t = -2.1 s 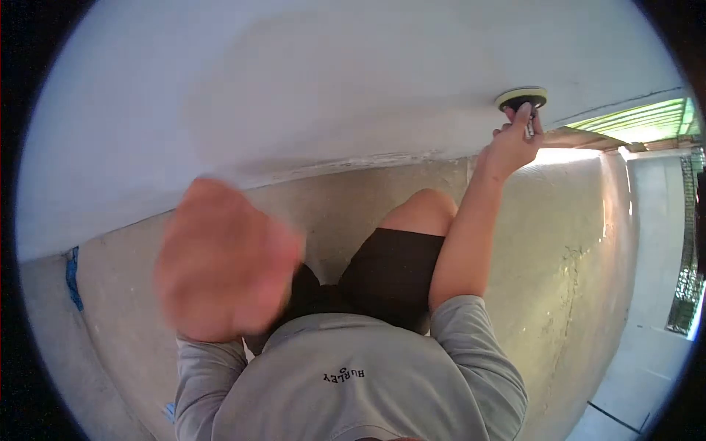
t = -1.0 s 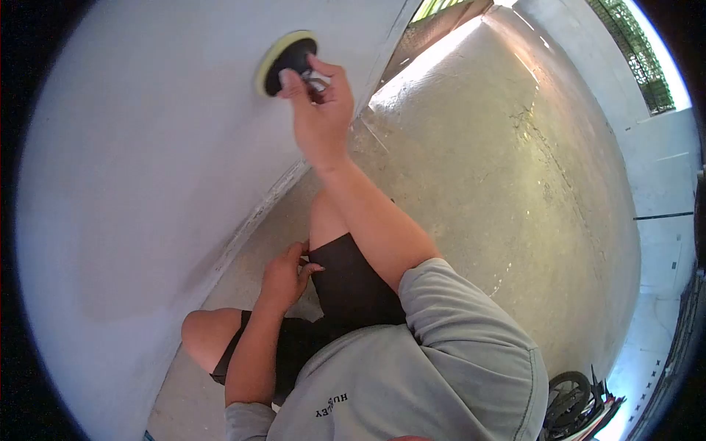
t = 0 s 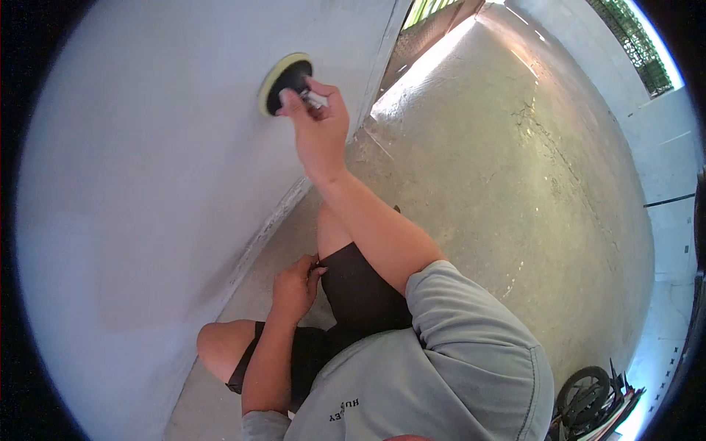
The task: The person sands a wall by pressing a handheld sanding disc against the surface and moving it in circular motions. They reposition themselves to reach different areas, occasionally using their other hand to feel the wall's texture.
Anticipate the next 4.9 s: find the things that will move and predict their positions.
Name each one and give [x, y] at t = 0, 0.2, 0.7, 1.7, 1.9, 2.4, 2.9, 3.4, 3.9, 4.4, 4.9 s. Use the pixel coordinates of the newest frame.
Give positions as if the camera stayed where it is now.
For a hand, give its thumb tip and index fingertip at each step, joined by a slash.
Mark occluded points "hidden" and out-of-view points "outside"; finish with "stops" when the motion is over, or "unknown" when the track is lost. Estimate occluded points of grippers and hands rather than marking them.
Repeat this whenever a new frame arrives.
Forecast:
black and yellow sanding disc: [288, 85] [311, 71] [337, 76] [305, 76] [329, 75] [293, 82] [306, 67] [335, 68] [312, 71] [317, 71] [290, 73]
left hand: [320, 270]/[316, 260] [321, 270]/[317, 261] [322, 272]/[316, 264] [325, 273]/[319, 263] [324, 274]/[318, 264] [325, 274]/[318, 263] [321, 275]/[316, 263] [321, 275]/[315, 263] [320, 273]/[306, 256] [319, 278]/[299, 260] [317, 283]/[297, 263]
right hand: [288, 94]/[305, 81] [308, 81]/[322, 72] [335, 77]/[343, 78] [316, 83]/[327, 80] [324, 82]/[334, 81] [297, 94]/[314, 81] [310, 78]/[324, 71] [333, 71]/[344, 70] [318, 79]/[328, 76] [317, 76]/[324, 78] [295, 79]/[313, 75]

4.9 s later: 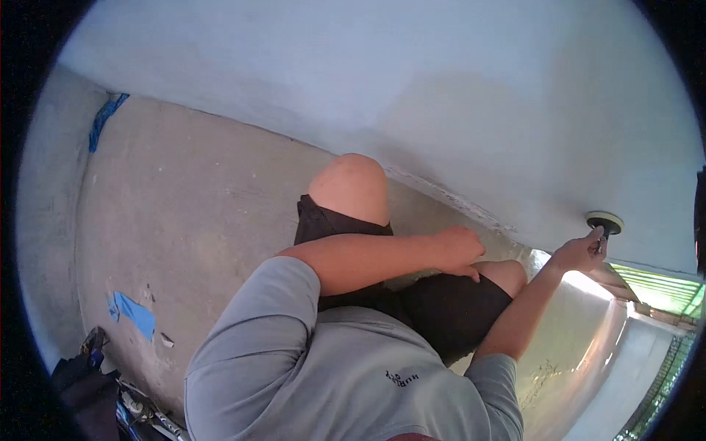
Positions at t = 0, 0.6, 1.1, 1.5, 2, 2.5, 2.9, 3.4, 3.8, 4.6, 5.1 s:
black and yellow sanding disc: [603, 224] [595, 237] [598, 229] [597, 226] [593, 229] [601, 235] [604, 233] [605, 234] [602, 228] [599, 232] [595, 239]
left hand: [474, 280]/[475, 254] [440, 286]/[474, 266] [439, 284]/[474, 266] [444, 287]/[476, 268] [458, 290]/[482, 272] [463, 300]/[480, 281] [464, 300]/[481, 282] [463, 301]/[480, 280] [463, 300]/[481, 280] stops
right hand: [603, 232]/[600, 237] [599, 238]/[594, 240] [598, 234]/[591, 235] [597, 233]/[593, 237] [587, 239]/[588, 233] [600, 240]/[595, 242] [600, 236]/[598, 238] [600, 237]/[597, 237] [598, 234]/[598, 238] [596, 236]/[593, 241] [595, 241]/[592, 245]

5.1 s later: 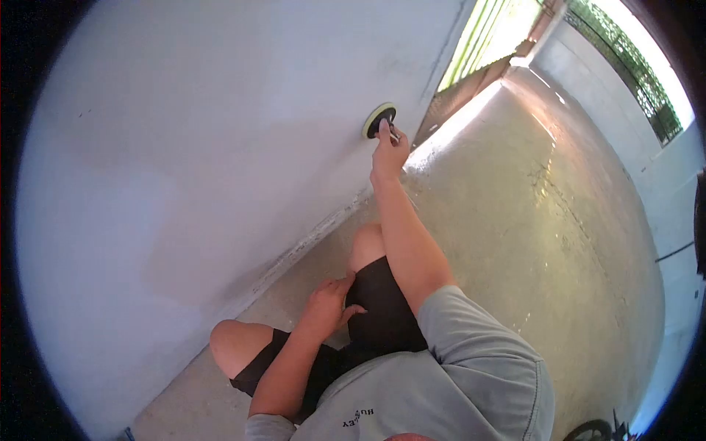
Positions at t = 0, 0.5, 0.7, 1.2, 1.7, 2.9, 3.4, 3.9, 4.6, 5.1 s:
black and yellow sanding disc: [379, 121] [386, 100] [387, 116] [380, 118] [377, 118] [379, 111] [385, 109] [383, 111] [343, 103] [322, 73]
left hand: [362, 309]/[352, 274] [357, 301]/[346, 271] [360, 300]/[351, 268] [354, 294]/[345, 278] [360, 297]/[349, 285] [364, 300]/[351, 283] [363, 296]/[350, 283] [359, 293]/[346, 279] [341, 280]/[328, 264] [337, 306]/[322, 289]
right hand: [380, 123]/[386, 125] [395, 99]/[394, 106] [391, 113]/[390, 119] [389, 117]/[384, 125] [384, 117]/[384, 125] [382, 116]/[390, 114] [384, 116]/[393, 109] [384, 120]/[388, 115] [347, 117]/[360, 107] [316, 95]/[339, 71]

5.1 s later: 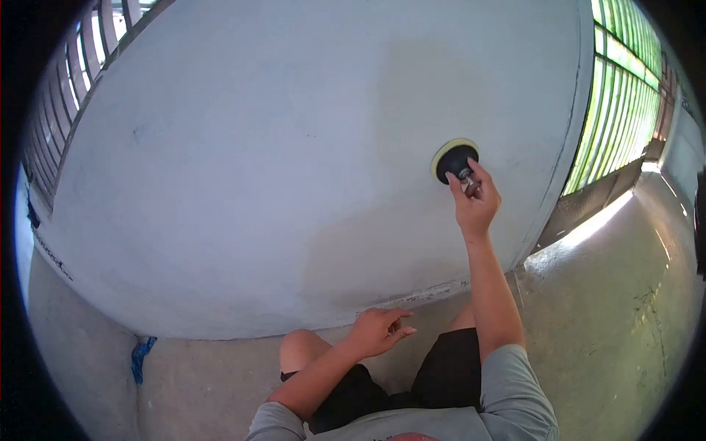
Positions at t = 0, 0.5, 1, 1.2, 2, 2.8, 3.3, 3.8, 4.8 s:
black and yellow sanding disc: [457, 162] [499, 183] [506, 188] [518, 198] [497, 192] [516, 196] [499, 194] [523, 204] [496, 194]
left hand: [413, 331]/[410, 315] [413, 319]/[414, 302] [428, 325]/[428, 323] [428, 324]/[428, 324] [427, 316]/[430, 313] [426, 327]/[431, 313] [429, 333]/[438, 313] stops
right hand: [451, 176]/[468, 163] [495, 189]/[506, 191] [510, 193]/[516, 198] [515, 198]/[521, 204] [503, 197]/[511, 200] [511, 198]/[517, 204] [501, 200]/[511, 202] [520, 204]/[525, 209] [498, 203]/[510, 201]

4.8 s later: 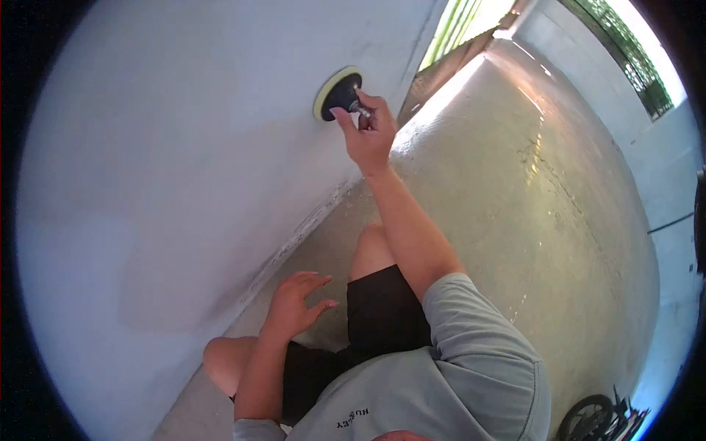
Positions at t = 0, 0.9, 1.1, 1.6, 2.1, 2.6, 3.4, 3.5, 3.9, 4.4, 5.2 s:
black and yellow sanding disc: [340, 95] [288, 126] [341, 86] [371, 87] [369, 87] [365, 91] [358, 92] stops
left hand: [335, 306]/[328, 279] [338, 317]/[327, 282] [338, 320]/[326, 285] [339, 320]/[326, 280] [341, 318]/[326, 269] [339, 309]/[327, 266] [339, 312]/[323, 269] [339, 310]/[322, 270] [335, 305]/[319, 270] [332, 303]/[312, 269] [332, 308]/[324, 284]
right hand: [346, 107]/[364, 99] [299, 140]/[316, 117] [340, 107]/[354, 98] [370, 94]/[380, 95] [369, 95]/[380, 92] [371, 98]/[377, 96] [365, 96]/[371, 97] [364, 96]/[374, 95] [362, 99]/[372, 94] [359, 102]/[371, 92] [373, 93]/[373, 103]

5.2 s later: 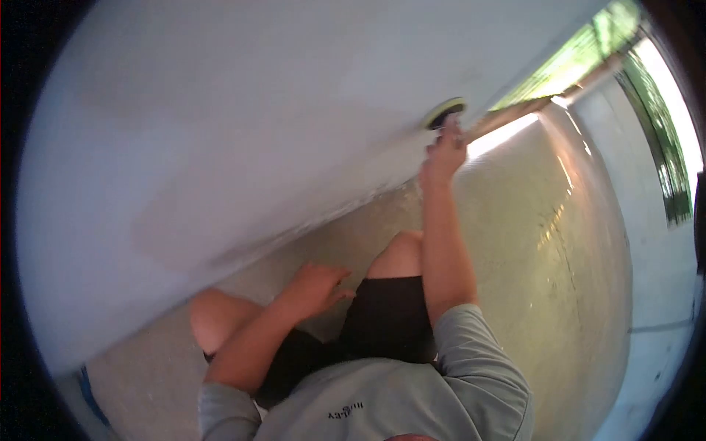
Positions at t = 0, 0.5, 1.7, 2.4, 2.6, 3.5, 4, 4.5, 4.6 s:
black and yellow sanding disc: [446, 114] [452, 117] [453, 117] [455, 107] [448, 127] [453, 108] [451, 121] [455, 130] [449, 127]
left hand: [350, 296]/[348, 271] [344, 290]/[335, 277] [347, 283]/[346, 254] [347, 284]/[345, 256] [345, 281]/[341, 255] [349, 284]/[343, 258] [349, 287]/[344, 256] stops

